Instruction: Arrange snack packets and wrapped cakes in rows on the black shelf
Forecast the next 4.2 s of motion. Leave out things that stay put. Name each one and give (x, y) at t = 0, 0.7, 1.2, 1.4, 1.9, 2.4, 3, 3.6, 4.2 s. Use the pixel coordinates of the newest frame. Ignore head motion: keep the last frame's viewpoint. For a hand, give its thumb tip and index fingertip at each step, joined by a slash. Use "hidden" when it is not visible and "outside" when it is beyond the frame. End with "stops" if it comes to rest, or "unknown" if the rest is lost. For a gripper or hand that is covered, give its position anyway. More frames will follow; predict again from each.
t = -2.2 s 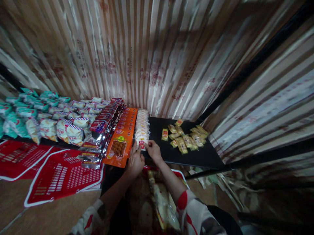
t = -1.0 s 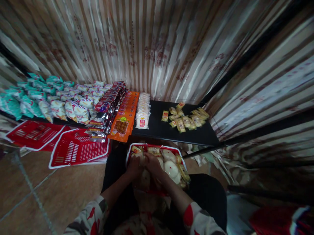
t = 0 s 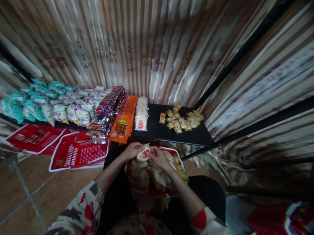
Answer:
white round wrapped cake with red label: (144, 154) (147, 142) (143, 133) (143, 130) stops
left hand: (144, 148)/(145, 150) (144, 139)/(143, 137) (138, 129)/(139, 125) (138, 131)/(138, 123) (140, 130)/(140, 125) (142, 128)/(145, 124) stops
right hand: (147, 152)/(148, 152) (146, 144)/(146, 146) (145, 132)/(145, 132) (145, 129)/(146, 129) (147, 127)/(149, 125) unknown

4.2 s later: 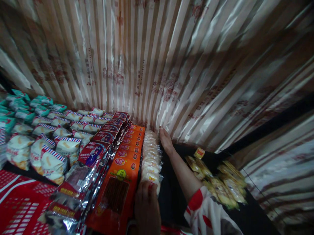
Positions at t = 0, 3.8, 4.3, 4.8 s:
right hand: (161, 129)/(158, 128) outside/(171, 230) outside unknown

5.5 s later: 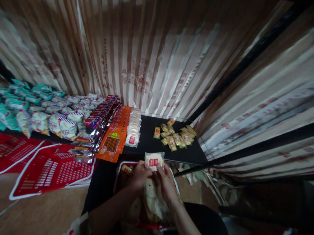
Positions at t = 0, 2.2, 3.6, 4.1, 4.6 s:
white round wrapped cake with red label: (154, 161) (145, 116) stops
left hand: (151, 170)/(148, 164) (152, 121)/(154, 122) (156, 204)/(160, 193) unknown
right hand: (158, 165)/(157, 164) (155, 121)/(153, 117) (162, 205)/(159, 193) (160, 214)/(158, 194) (167, 204)/(160, 193)

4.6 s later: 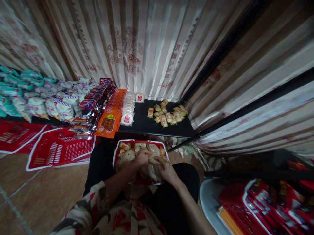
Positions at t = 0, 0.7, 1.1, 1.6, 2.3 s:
white round wrapped cake with red label: (154, 161) (153, 147) (152, 127) (145, 103) (142, 101)
left hand: (149, 157)/(152, 156) (148, 143)/(150, 143) (146, 125)/(147, 121) (146, 107)/(145, 105) (144, 103)/(143, 103)
right hand: (158, 165)/(153, 159) (156, 146)/(157, 145) (154, 125)/(155, 128) (149, 103)/(149, 102) (144, 101)/(145, 102)

